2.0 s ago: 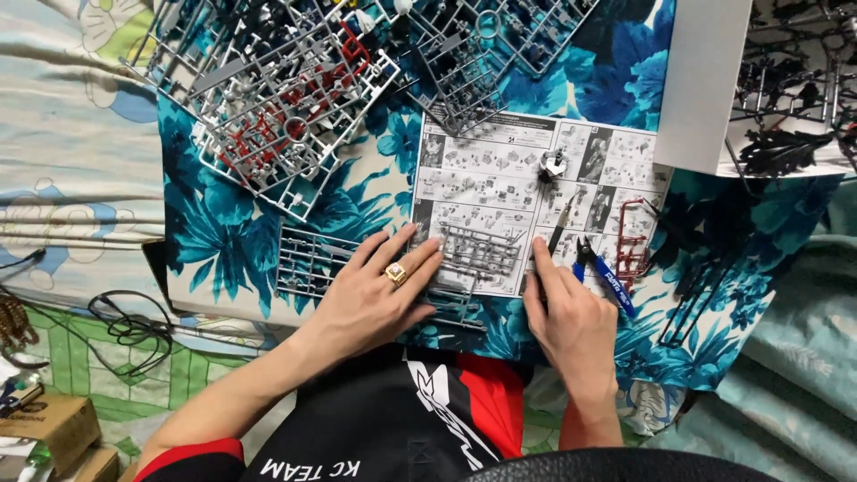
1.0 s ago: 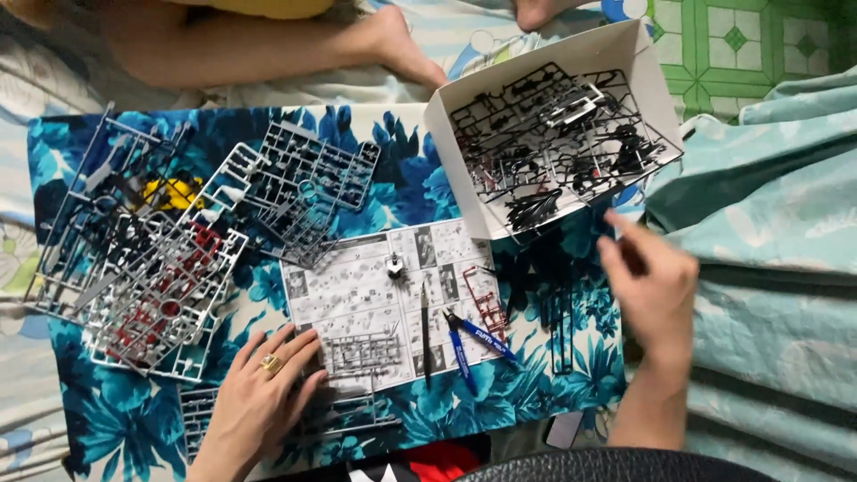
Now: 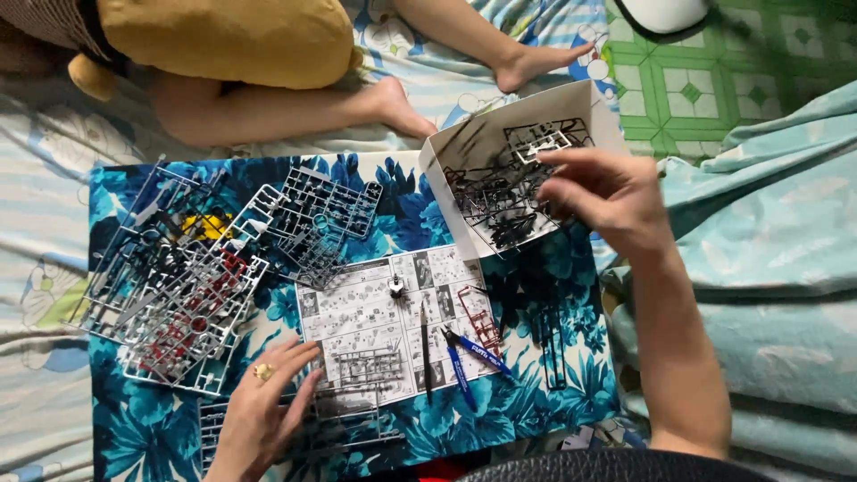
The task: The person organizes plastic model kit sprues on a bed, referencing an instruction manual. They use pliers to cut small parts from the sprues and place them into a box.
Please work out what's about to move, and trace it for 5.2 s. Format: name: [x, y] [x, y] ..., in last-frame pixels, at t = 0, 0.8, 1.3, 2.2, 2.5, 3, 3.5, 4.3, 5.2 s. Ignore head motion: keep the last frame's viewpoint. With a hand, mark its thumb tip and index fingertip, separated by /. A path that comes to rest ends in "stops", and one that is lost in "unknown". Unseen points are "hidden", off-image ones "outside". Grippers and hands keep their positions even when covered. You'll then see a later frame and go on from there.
narrow black sprue with small parts: [495, 167] [159, 301] [198, 280] stops
large black sprue with central ring: [538, 163] [538, 163] [545, 180] [544, 131] [568, 142] [390, 287] [320, 320] [301, 348] [152, 406]
left hand: [321, 380]/[320, 350] [164, 320]/[88, 278] [180, 311]/[132, 288] [174, 318]/[139, 296] [146, 321]/[128, 308] [280, 327]/[294, 276] [173, 362]/[187, 323] [160, 385]/[172, 344] outside
right hand: [545, 190]/[540, 159] [559, 217]/[549, 170] [582, 223]/[568, 193] [625, 139]/[613, 120] [697, 102]/[677, 106] [490, 225]/[456, 219] [556, 249]/[540, 213] [551, 244]/[545, 226] [552, 244]/[552, 203]

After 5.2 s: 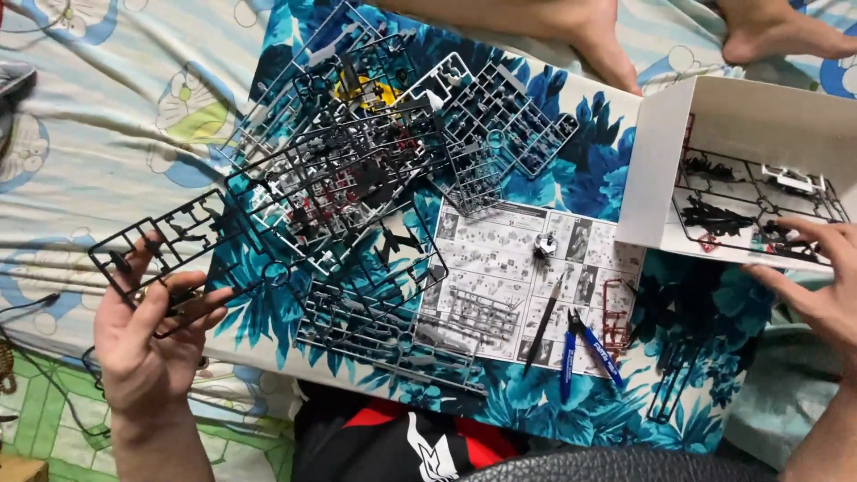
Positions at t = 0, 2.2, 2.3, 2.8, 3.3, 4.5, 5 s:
large black sprue with central ring: [279, 257] [337, 210] [326, 177] [332, 141] [338, 140] [338, 140] hidden
black sprue with wing pieces: [757, 210] [774, 217] [763, 239] [671, 262] [570, 269] [480, 322] [347, 126]
left hand: [159, 288]/[151, 239] [290, 270]/[266, 226] [283, 242]/[254, 206] [276, 210]/[199, 169] [270, 236]/[245, 202] [314, 309]/[339, 286] [248, 208]/[240, 189]
right hand: [752, 269]/[780, 221] [852, 302]/outside [756, 302]/[791, 278] [675, 325]/[708, 295] [653, 307]/[612, 273] [605, 283]/[586, 270] [732, 193]/[733, 166]

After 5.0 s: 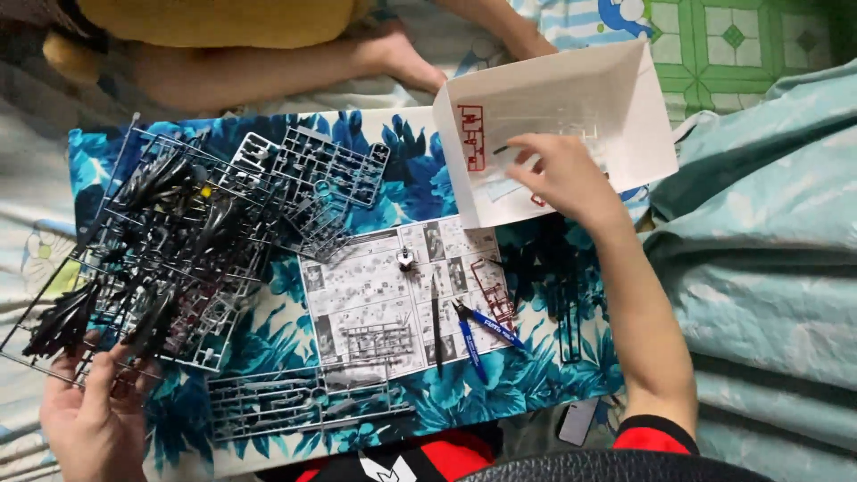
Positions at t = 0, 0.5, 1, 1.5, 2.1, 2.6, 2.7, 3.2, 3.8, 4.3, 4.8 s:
black sprue with wing pieces: [141, 254] [158, 255] [144, 286] stops
small red sprue: [471, 138] [471, 138] [473, 144] [530, 145] [391, 351] [375, 368] [374, 367] [373, 361] [320, 320] [248, 344] [265, 346]
left hand: [101, 353]/[91, 338] [149, 344]/[128, 391] [129, 371]/[131, 398] [134, 407]/[146, 401] [341, 391]/[357, 392] [329, 391]/[337, 405] [331, 390]/[336, 406] [326, 379]/[337, 399] [284, 351]/[295, 346] [220, 380]/[217, 373] [240, 374]/[242, 372]
right hand: [507, 169]/[504, 145] [476, 160]/[490, 171] [466, 171]/[493, 179] [516, 188]/[512, 190] [385, 385]/[387, 382] [437, 348]/[427, 357] [437, 347]/[428, 361] [434, 345]/[427, 362] [419, 335]/[418, 323] [387, 355]/[381, 317] [392, 357]/[382, 335]

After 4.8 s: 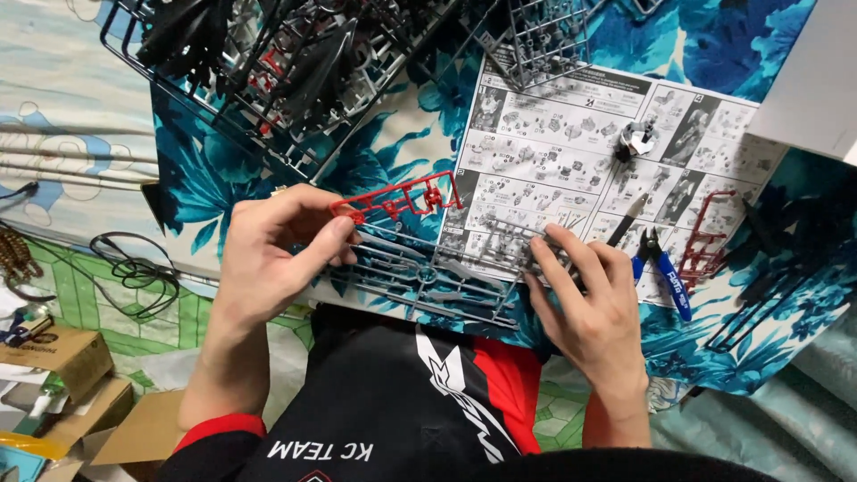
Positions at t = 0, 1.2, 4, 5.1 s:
small red sprue: [398, 201] [454, 254] [485, 239] [444, 201]
left hand: [349, 221]/[351, 217] [403, 263]/[420, 251] [433, 250]/[441, 260] [402, 220]/[400, 238]
right hand: [529, 269]/[537, 241] [535, 281]/[558, 253] [697, 386]/[673, 380] [712, 279]/[719, 272]

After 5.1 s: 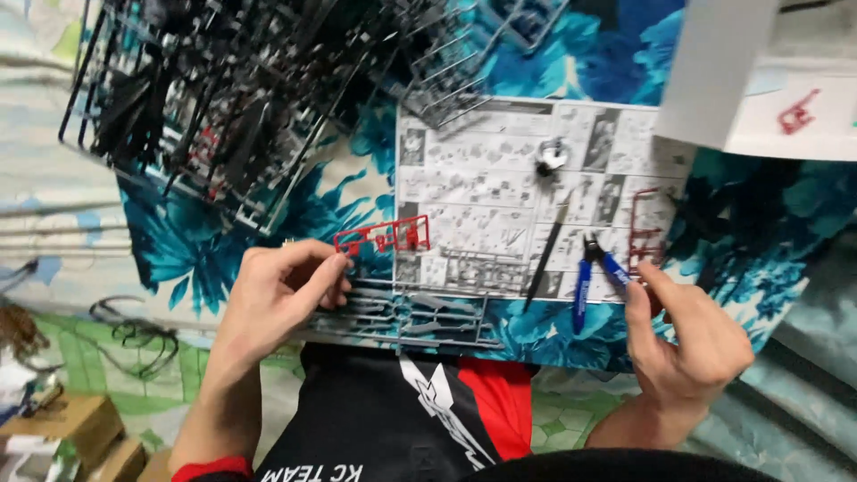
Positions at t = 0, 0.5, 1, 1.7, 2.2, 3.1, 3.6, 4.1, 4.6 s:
small red sprue: [383, 237] [346, 245] [350, 246] [357, 246] [359, 244] stops
blue-handled cutting pliers: [596, 272] [584, 272] [586, 267] [590, 261] [590, 260] [586, 258] [585, 251] stops
left hand: [345, 260]/[348, 276] [309, 265]/[312, 285] [313, 266]/[312, 286] [319, 268]/[319, 285] [316, 263]/[329, 282] [320, 266]/[332, 284] [324, 265]/[326, 277] [317, 254]/[320, 251] [315, 252]/[322, 253]
right hand: [637, 278]/[644, 271] [582, 270]/[593, 257] [565, 271]/[577, 256] [549, 273]/[559, 256] [549, 269]/[559, 252] [542, 268]/[551, 251] [534, 260]/[542, 245] stops

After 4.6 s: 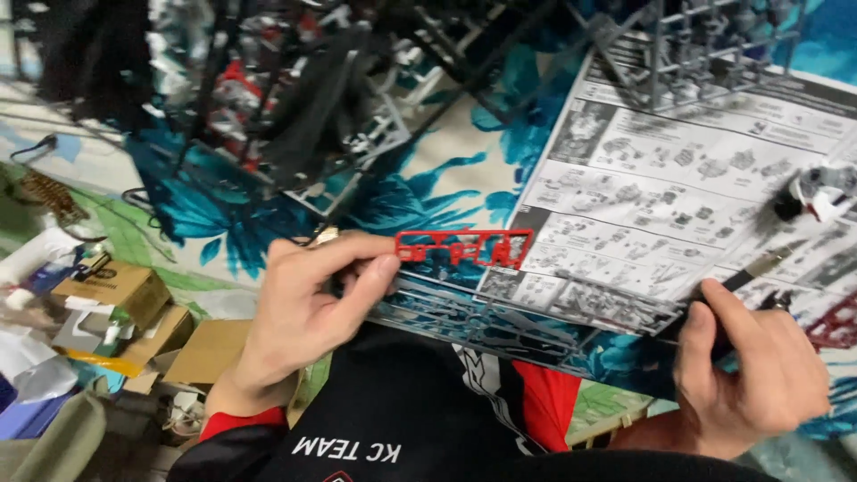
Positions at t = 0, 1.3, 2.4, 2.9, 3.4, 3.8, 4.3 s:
small red sprue: [462, 249] [462, 244] [473, 241] [466, 262] [469, 266] [467, 268] [467, 277]
blue-handled cutting pliers: [774, 305] hidden [793, 356] stops
left hand: [393, 260]/[400, 257] [398, 261]/[404, 249] [416, 257]/[415, 259] [407, 268]/[413, 269] [399, 260]/[410, 282] [395, 260]/[407, 280] [387, 268]/[406, 290]
right hand: [694, 305]/[707, 283] [702, 295]/[702, 279] outside [667, 366]/[678, 343] [583, 325]/[568, 297] [583, 317]/[565, 284] [705, 337]/[693, 313]

